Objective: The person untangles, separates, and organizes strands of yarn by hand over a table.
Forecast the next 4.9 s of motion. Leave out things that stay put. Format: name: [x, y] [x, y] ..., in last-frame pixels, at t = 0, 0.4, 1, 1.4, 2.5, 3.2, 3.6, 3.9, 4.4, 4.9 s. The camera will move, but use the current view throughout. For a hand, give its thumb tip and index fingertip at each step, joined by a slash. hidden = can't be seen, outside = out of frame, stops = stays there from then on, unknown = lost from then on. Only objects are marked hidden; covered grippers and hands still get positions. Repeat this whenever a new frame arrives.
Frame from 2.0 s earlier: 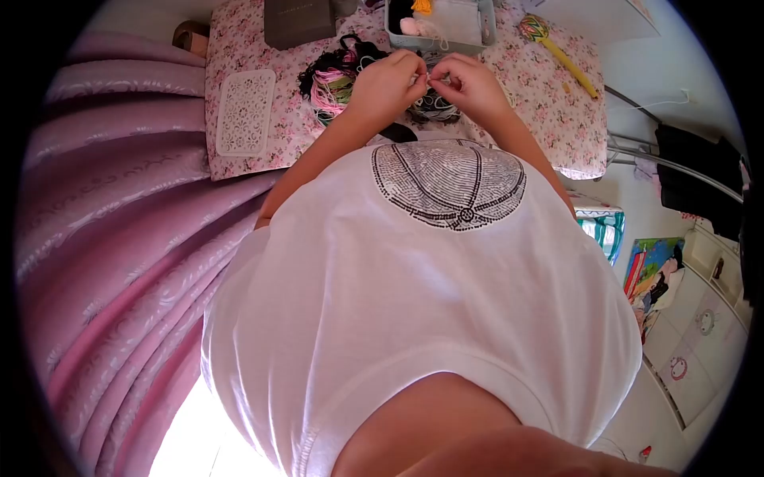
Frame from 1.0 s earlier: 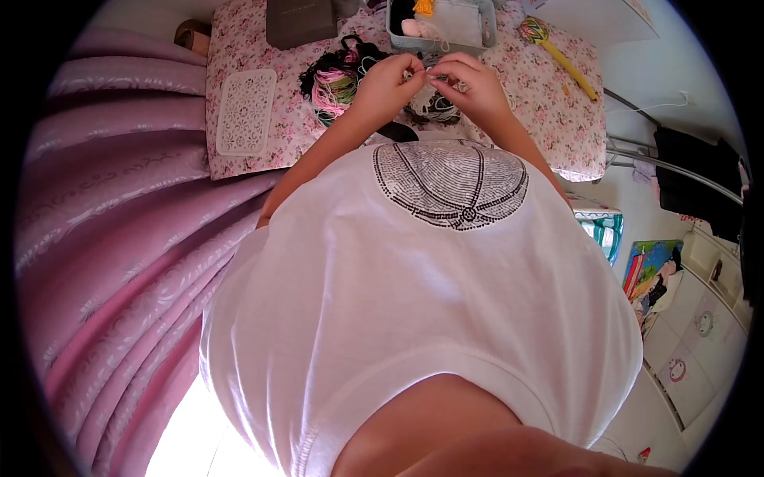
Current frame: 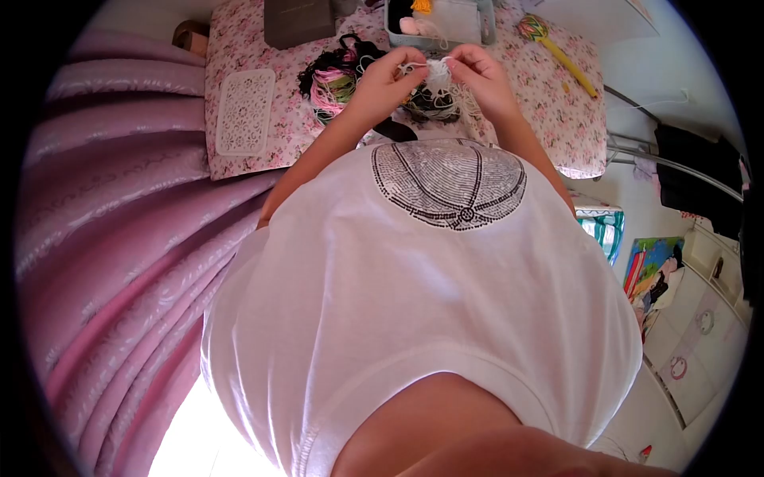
tangled white yarn: [437, 76] [431, 85] [400, 78] [409, 83] [413, 87] [416, 87] [418, 88] [430, 82] [421, 74] [422, 84]
left hand: [425, 73]/[420, 69] [424, 76]/[420, 70] [395, 61]/[392, 61] [407, 73]/[408, 70] [412, 81]/[409, 78] [412, 71]/[414, 74] [410, 71]/[412, 73] [411, 75]/[415, 79] [410, 72]/[411, 73] [424, 76]/[422, 72]
right hand: [450, 63]/[448, 60] [470, 52]/[467, 52] [534, 74]/[525, 78] [455, 77]/[457, 54] [469, 64]/[467, 59] [438, 85]/[442, 78] [436, 81]/[444, 76] [459, 53]/[456, 60] [452, 72]/[448, 64] [433, 76]/[433, 69]

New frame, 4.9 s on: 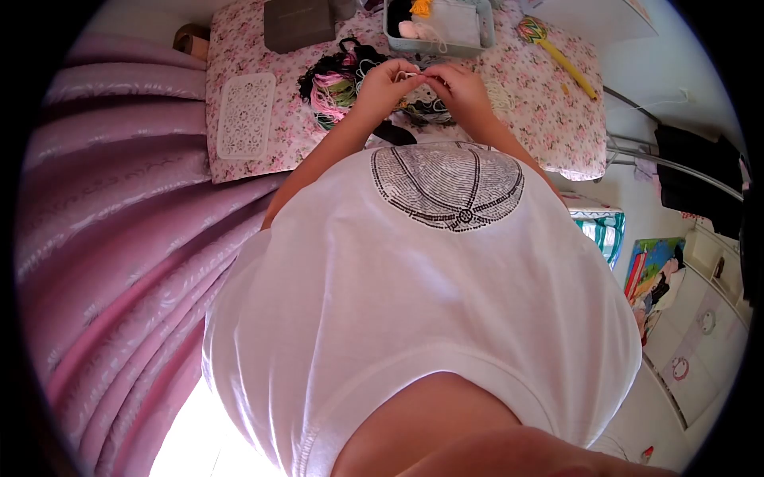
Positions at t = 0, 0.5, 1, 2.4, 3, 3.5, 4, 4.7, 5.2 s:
right hand: [430, 80]/[430, 72] [433, 76]/[434, 71] [429, 80]/[431, 78] [434, 89]/[437, 83] [438, 85]/[441, 77] [435, 90]/[439, 83] [436, 90]/[439, 82] [438, 89]/[445, 83] [451, 75]/[456, 69]

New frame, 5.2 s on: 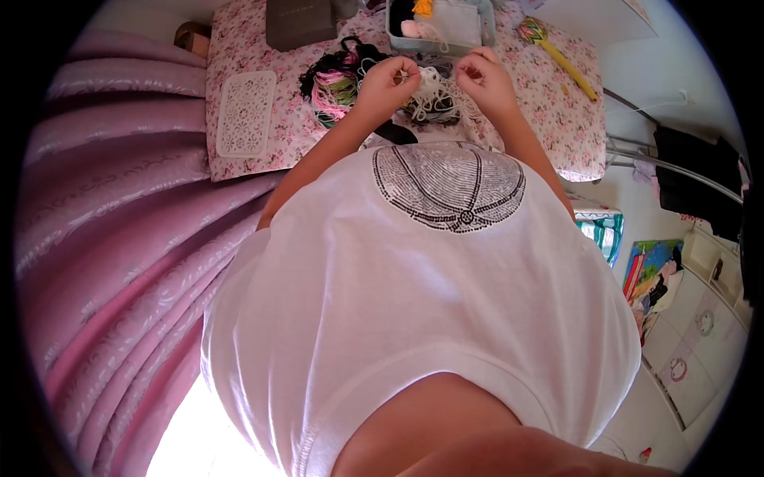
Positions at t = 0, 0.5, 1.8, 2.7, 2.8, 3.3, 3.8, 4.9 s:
tangled white yarn: [431, 88] [430, 84] [429, 80] [425, 85] [422, 84] [423, 76] [423, 69] [422, 83]
left hand: [417, 80]/[414, 77] [422, 81]/[419, 76] [401, 78]/[401, 71] [407, 81]/[412, 79] [411, 80]/[416, 79] [421, 82]/[418, 74] [403, 65]/[404, 66] [419, 75]/[420, 67]
right hand: [453, 74]/[458, 69] [436, 85]/[440, 79] [467, 69]/[465, 66] [461, 70]/[465, 65] [440, 76]/[443, 69] [433, 77]/[434, 74] [464, 62]/[459, 61] [430, 78]/[430, 73]

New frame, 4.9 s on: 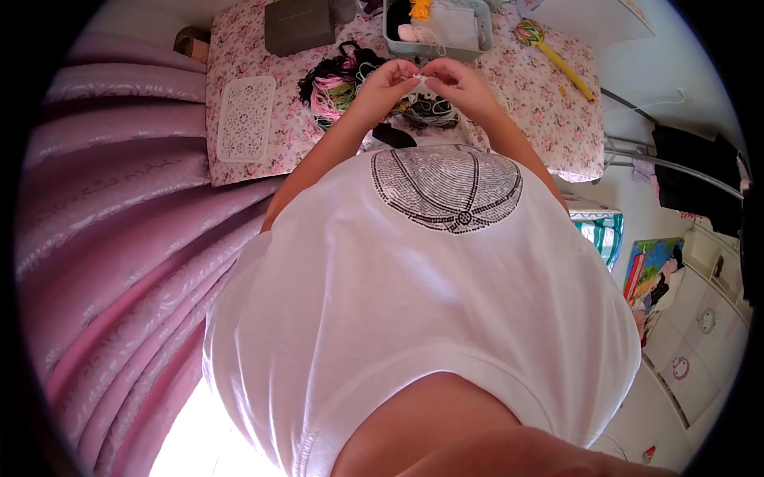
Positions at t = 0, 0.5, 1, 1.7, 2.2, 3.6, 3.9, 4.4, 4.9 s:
tangled white yarn: [421, 86] [428, 93] [422, 97] [427, 101] [434, 89] [460, 79] [465, 84] [468, 90] [465, 80]
left hand: [418, 79]/[419, 71] [425, 90]/[425, 81] [419, 88]/[414, 77] [427, 87]/[422, 83] [423, 71]/[423, 70] [456, 68]/[452, 68] [464, 70]/[462, 62] [461, 83]/[459, 77] [460, 80]/[456, 75]
right hand: [429, 81]/[429, 76] [434, 83]/[433, 84] [425, 86]/[425, 79] [429, 77]/[431, 74] [442, 70]/[441, 67] [465, 73]/[469, 65] [468, 77]/[468, 74] [476, 83]/[478, 78] [472, 77]/[471, 76]

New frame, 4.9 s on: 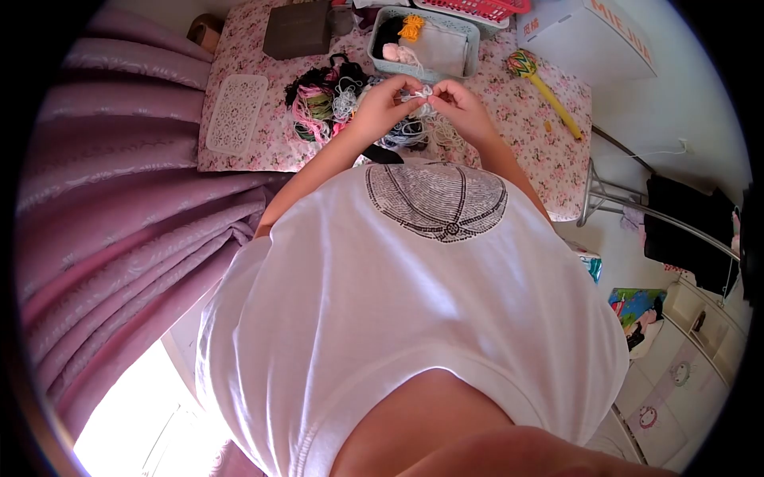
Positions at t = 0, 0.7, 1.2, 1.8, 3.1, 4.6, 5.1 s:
tangled white yarn: [424, 101] [423, 101] [425, 103] [424, 108] [423, 110] [425, 113] [429, 117]

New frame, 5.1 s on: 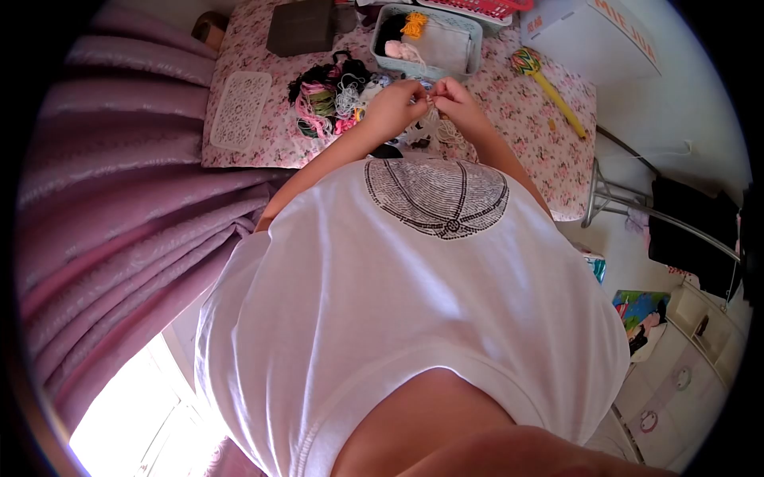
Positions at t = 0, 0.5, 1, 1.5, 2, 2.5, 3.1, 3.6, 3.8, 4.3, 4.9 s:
tangled white yarn: [430, 113] [423, 111] [422, 95] [412, 89] [425, 104] [432, 102] [425, 111] [426, 105] [426, 108] [426, 106] [422, 98]
left hand: [427, 103]/[420, 98] [415, 95]/[412, 93] [387, 75]/[392, 75] [351, 76]/[353, 83] [416, 95]/[417, 97] [410, 97]/[409, 99] [418, 101]/[412, 95] [421, 98]/[419, 94] [423, 102]/[419, 96] [422, 97]/[421, 94] [415, 94]/[415, 90]
right hand: [431, 101]/[436, 95] [429, 101]/[428, 98] [449, 90]/[442, 93] [494, 104]/[492, 109] [425, 109]/[424, 93] [450, 105]/[448, 91] [432, 104]/[428, 101] [425, 108]/[430, 98] [430, 107]/[438, 103] [432, 100]/[432, 96] [434, 99]/[434, 97]

